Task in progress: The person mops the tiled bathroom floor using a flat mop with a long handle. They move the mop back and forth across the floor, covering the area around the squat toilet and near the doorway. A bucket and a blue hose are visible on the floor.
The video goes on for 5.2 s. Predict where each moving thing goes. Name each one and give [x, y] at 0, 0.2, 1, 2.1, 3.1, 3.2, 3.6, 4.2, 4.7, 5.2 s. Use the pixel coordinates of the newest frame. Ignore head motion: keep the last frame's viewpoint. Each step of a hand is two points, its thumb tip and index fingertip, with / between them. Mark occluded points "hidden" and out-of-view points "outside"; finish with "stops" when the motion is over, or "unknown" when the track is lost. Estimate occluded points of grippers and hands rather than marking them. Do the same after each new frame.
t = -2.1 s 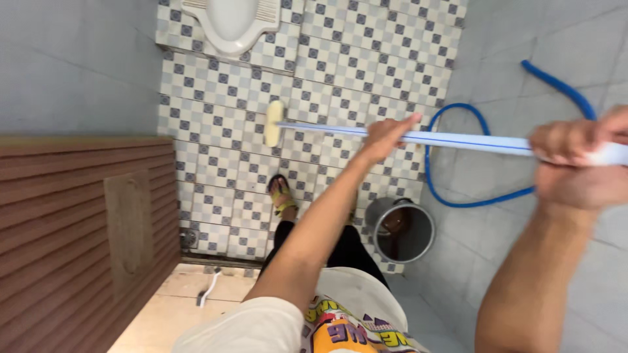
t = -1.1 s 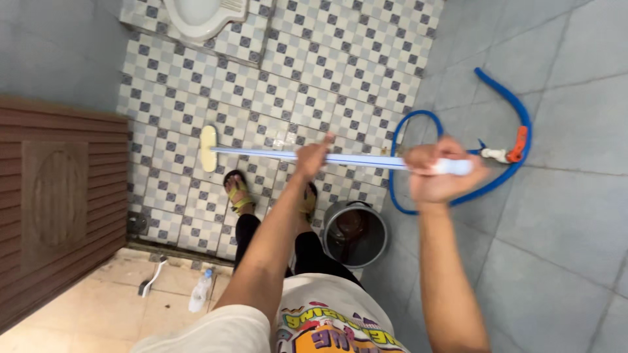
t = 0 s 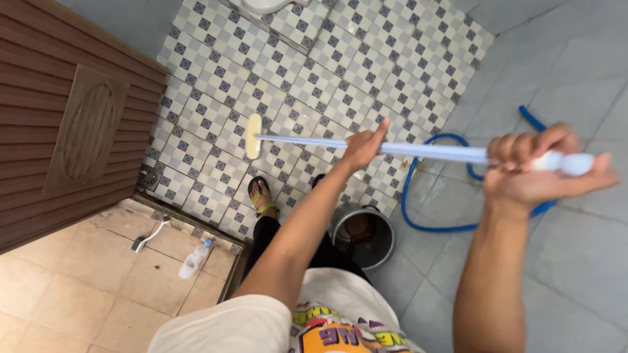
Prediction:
long-handled blue mop with yellow head: [388, 148] [342, 143] [270, 107] [271, 109] [232, 152] [232, 151] [203, 159] [267, 159] [281, 166] [271, 150]
left hand: [387, 124]/[381, 155] [346, 121]/[336, 151] [287, 83]/[278, 114] [271, 93]/[279, 103] [237, 136]/[227, 127] [238, 132]/[229, 124] [211, 134]/[202, 128] [247, 147]/[258, 146] [261, 159]/[276, 156] [250, 140]/[266, 129]
right hand: [614, 171]/[536, 173] [515, 160]/[457, 158] [402, 116]/[363, 126] [393, 47]/[365, 84] [275, 80]/[281, 116] [261, 55]/[277, 95] [226, 95]/[245, 111] [294, 68]/[309, 80] [294, 82]/[311, 91] [246, 6]/[280, 29]

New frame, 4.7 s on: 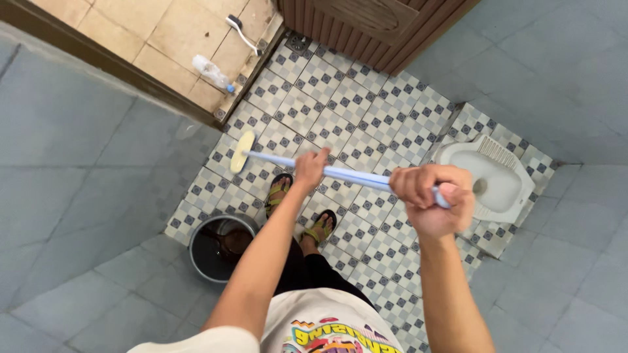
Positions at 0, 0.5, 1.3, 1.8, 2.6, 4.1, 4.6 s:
long-handled blue mop with yellow head: [332, 172] [350, 164] [352, 89] [334, 52] [396, 97] [489, 185] [458, 216]
left hand: [324, 152]/[324, 166] [347, 144]/[351, 159] [337, 80]/[349, 107] [319, 49]/[329, 81] [374, 87]/[377, 109] [473, 165]/[456, 183] [429, 172]/[430, 186]
right hand: [450, 192]/[431, 205] [515, 160]/[484, 183] [486, 18]/[465, 57] outside [577, 23]/[539, 65] outside [590, 283]/[518, 273]

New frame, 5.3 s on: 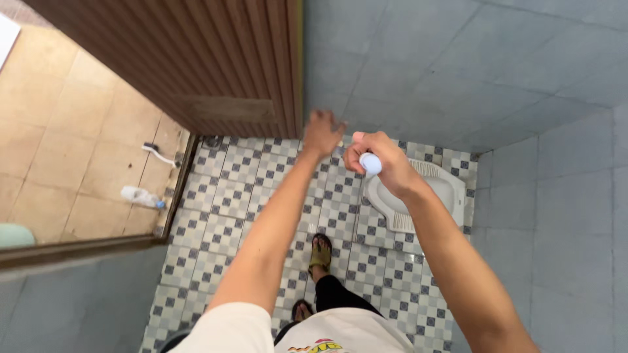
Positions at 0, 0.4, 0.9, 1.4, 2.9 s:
long-handled blue mop with yellow head: [357, 155] [368, 110] [359, 179] [334, 274] [297, 229]
brown slatted door with green back: [201, 64] [208, 20] [189, 66] [170, 178] [72, 201]
left hand: [339, 123]/[331, 120] [298, 58]/[299, 27] [292, 117]/[284, 91] [235, 212]/[210, 179] [308, 241]/[309, 229]
right hand: [359, 134]/[365, 171] [369, 106]/[382, 136] [366, 201]/[364, 190] [345, 302]/[353, 308] [333, 263]/[327, 232]

